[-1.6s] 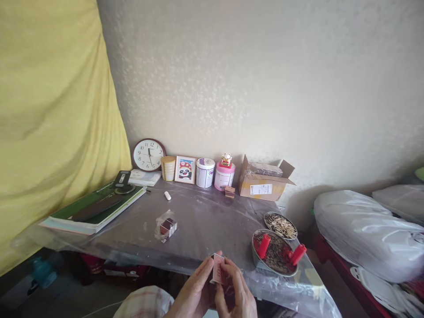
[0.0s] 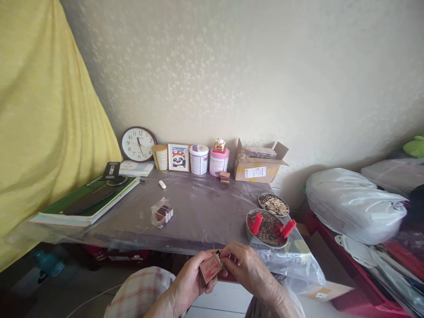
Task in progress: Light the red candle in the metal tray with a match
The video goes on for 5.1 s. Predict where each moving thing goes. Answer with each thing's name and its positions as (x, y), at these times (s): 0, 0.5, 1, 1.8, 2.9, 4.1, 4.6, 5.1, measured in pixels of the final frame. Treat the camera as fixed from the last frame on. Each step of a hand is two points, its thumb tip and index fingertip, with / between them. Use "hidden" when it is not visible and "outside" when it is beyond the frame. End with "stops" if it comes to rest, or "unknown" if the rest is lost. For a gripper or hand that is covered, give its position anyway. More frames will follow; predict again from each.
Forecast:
left hand: (213, 252)/(225, 255) (211, 251)/(225, 250) (212, 252)/(225, 252) (213, 253)/(224, 252) (213, 250)/(223, 252) (211, 269)/(223, 244) (211, 274)/(223, 246) (211, 273)/(223, 246)

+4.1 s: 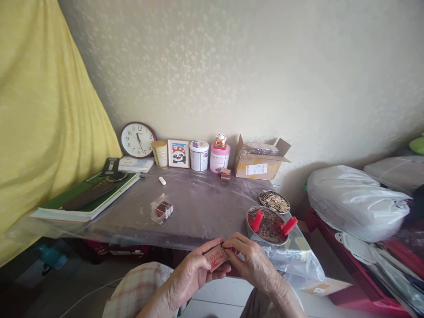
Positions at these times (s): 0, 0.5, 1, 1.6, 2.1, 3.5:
right hand: (228, 249)/(223, 252) (227, 250)/(226, 254) (227, 249)/(226, 254) (227, 248)/(225, 253) (228, 249)/(224, 253) (232, 247)/(231, 249)

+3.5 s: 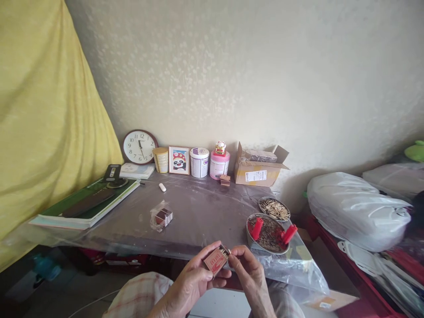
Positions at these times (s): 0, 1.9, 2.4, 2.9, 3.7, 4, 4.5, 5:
red-brown matchbox: (217, 260) (225, 269) (222, 263) (221, 258) (231, 250) stops
wooden matchstick: (228, 253) hidden hidden hidden (239, 251) (248, 249) (259, 243) (240, 250)
left hand: (213, 272)/(221, 244) (225, 283)/(228, 251) (221, 273)/(226, 249) (223, 266)/(221, 248) (228, 254)/(229, 244) (228, 249)/(230, 243) (226, 249)/(229, 243) (227, 252)/(229, 247)

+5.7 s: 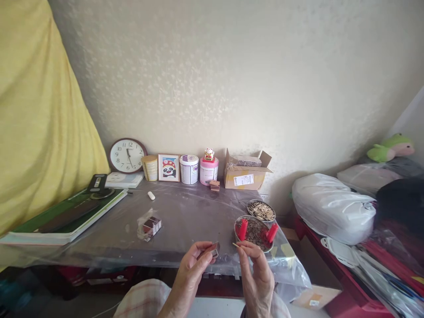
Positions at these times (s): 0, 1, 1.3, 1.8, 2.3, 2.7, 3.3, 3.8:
wooden matchstick: (237, 246) (249, 239) (253, 238) (253, 235) (251, 230) (251, 227) stops
right hand: (241, 252)/(239, 253) (252, 245)/(251, 247) (258, 244)/(258, 245) (258, 240)/(257, 240) (256, 234)/(256, 234) (254, 231)/(255, 232) stops

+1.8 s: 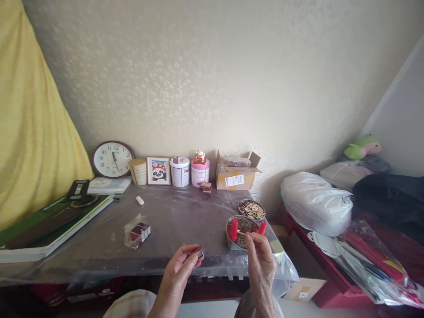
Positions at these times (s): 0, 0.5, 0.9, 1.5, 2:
wooden matchstick: (242, 233) (241, 229) (241, 226) stops
right hand: (248, 238)/(247, 238) (246, 232)/(246, 232) (244, 230)/(245, 231) stops

